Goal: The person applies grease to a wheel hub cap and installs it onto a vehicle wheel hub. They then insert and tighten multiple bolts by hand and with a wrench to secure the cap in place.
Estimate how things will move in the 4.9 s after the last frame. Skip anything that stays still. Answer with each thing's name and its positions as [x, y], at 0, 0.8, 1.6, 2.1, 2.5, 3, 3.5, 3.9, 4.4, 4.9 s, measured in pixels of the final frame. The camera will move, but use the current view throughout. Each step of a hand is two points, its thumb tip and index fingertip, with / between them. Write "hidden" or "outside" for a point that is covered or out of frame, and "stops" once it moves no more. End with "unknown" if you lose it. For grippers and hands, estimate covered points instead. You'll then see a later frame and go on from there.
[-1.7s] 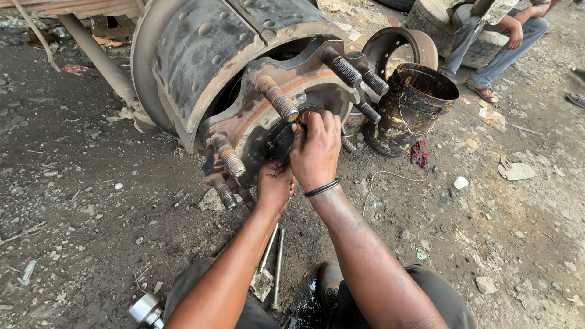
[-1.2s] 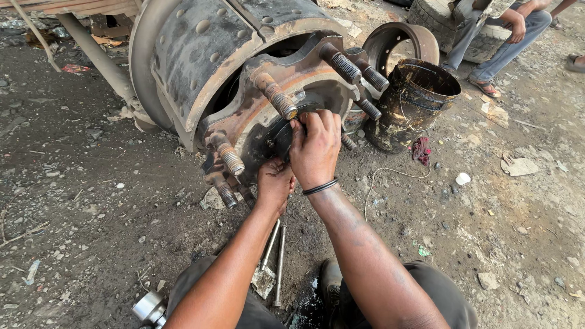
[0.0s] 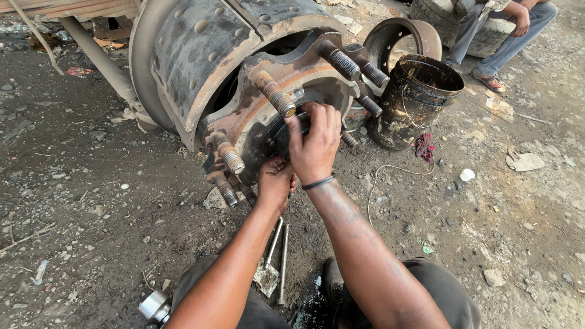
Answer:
rusty studded wheel hub: [277, 114] [277, 114] [285, 126] [294, 112] [282, 114] stops
black hub cap: [283, 137] [283, 137] [285, 136] [297, 139] [299, 136] stops
small steel bolt: hidden hidden hidden hidden hidden hidden [304, 182] [316, 151] [328, 119] [329, 116]
left hand: [296, 163]/[291, 170] [297, 161]/[295, 169] [361, 93]/[348, 59] [300, 106]/[326, 63] [232, 197]/[224, 171] [285, 237]/[289, 227] [293, 181]/[304, 167] [292, 163]/[294, 167] [306, 151]/[297, 134] [312, 151]/[309, 136]
right hand: [291, 117]/[305, 116] [293, 117]/[306, 119] [295, 121]/[306, 106] [290, 132]/[303, 116] [302, 160]/[310, 151] [302, 189]/[300, 184] [313, 188]/[306, 173] [329, 148]/[330, 142] [327, 121]/[330, 122] [328, 118]/[333, 120]

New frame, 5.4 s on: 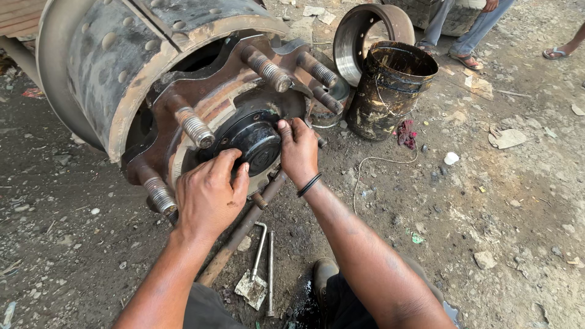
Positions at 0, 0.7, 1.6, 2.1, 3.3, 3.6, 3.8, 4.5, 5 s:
small steel bolt: [280, 123] [276, 126] [280, 121] [270, 126] [267, 129] hidden hidden hidden hidden
small steel bolt: hidden hidden hidden [249, 205] [253, 166] [264, 127] [262, 123] [258, 120] [262, 115]
left hand: [242, 165]/[236, 153] [239, 165]/[233, 154] [240, 187]/[242, 178] [248, 206]/[254, 197] [246, 162]/[248, 160] [243, 160]/[242, 158] [237, 160]/[233, 156] [272, 185]/[277, 180] [267, 171]/[270, 173]
right hand: [280, 121]/[286, 132] [277, 124]/[283, 129] [279, 118]/[281, 131] [272, 123]/[279, 132] [258, 174]/[259, 161] [264, 131]/[271, 128] [261, 127]/[269, 124] [258, 124]/[268, 120] [261, 121]/[271, 120]

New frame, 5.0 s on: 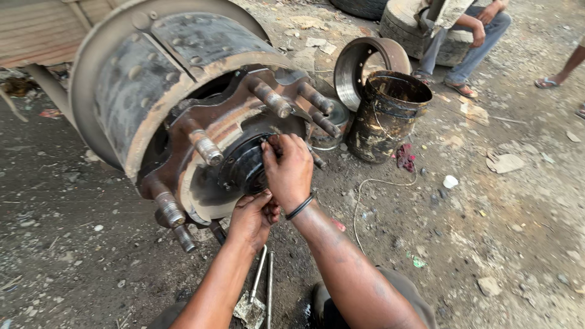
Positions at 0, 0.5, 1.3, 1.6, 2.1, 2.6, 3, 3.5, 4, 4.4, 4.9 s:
small steel bolt: hidden hidden hidden hidden hidden hidden hidden hidden [269, 201] [242, 189] [229, 179]
left hand: [269, 192]/[272, 193] [270, 191]/[272, 193] [271, 192]/[274, 196] [271, 191]/[274, 196] [274, 192]/[276, 195] [271, 192]/[273, 196] [269, 191]/[273, 195] [270, 192]/[273, 196] [272, 204]/[272, 204] [243, 196]/[245, 184] [226, 178]/[230, 175]
right hand: [264, 145]/[273, 145] [263, 147]/[273, 146] [265, 140]/[274, 147] [266, 137]/[275, 149] [268, 135]/[278, 150] [267, 132]/[280, 147] [260, 139]/[275, 148] [258, 142]/[275, 148] [257, 143]/[271, 151] [254, 142]/[270, 150] [240, 174]/[241, 165]

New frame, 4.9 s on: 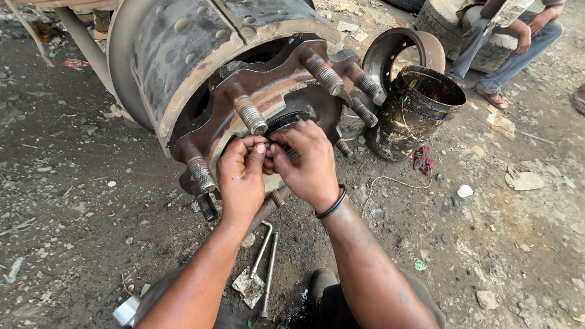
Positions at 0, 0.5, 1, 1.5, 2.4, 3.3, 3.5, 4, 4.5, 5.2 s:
left hand: [263, 145]/[267, 142] [269, 146]/[271, 145] [268, 168]/[267, 166] [262, 154]/[261, 137] [260, 166]/[262, 153] [278, 176]/[280, 165] [279, 177]/[280, 166] [281, 178]/[279, 165] [278, 176]/[279, 165] [281, 190]/[286, 180]
right hand: [282, 143]/[284, 134] [274, 155]/[276, 144] [268, 145]/[272, 137] [270, 142]/[275, 133] [266, 140]/[275, 136] [263, 140]/[272, 137] [263, 138]/[274, 134] [263, 134]/[279, 136] [262, 135]/[278, 129] [258, 131]/[273, 123]

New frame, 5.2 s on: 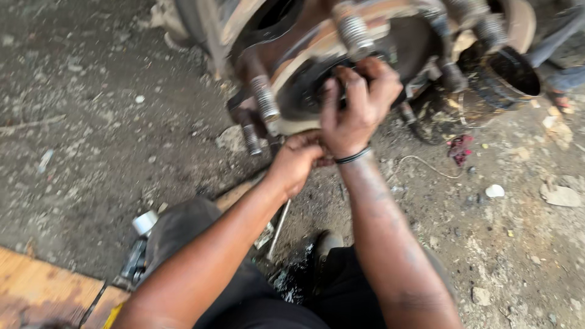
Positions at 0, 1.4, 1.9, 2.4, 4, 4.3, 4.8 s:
L-shaped socket wrench: [280, 203] [280, 203] [280, 203] [280, 203] [347, 200] [396, 198] [392, 141]

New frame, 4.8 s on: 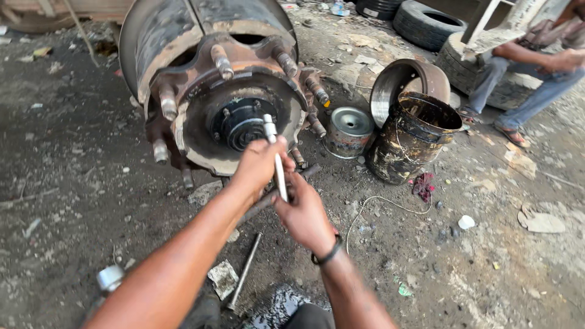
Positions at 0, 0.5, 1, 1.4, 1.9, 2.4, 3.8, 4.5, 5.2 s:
L-shaped socket wrench: [277, 163] [289, 145] [284, 147] [281, 149] [286, 147] [276, 148] [290, 142] [309, 147] [313, 152]
left hand: [284, 140]/[286, 154] [271, 110]/[280, 130] [301, 154]/[297, 147] [304, 156]/[295, 156] [305, 161]/[301, 162] [298, 161]/[301, 157] [305, 156]/[313, 151] [307, 156]/[312, 164] [292, 132]/[290, 140]
right hand: [276, 199]/[281, 176] [287, 166]/[295, 157] [270, 167]/[280, 150] [283, 160]/[318, 136] [289, 149]/[341, 132] [247, 181]/[288, 152] [281, 121]/[301, 96] [296, 104]/[308, 87] [295, 171]/[309, 152]

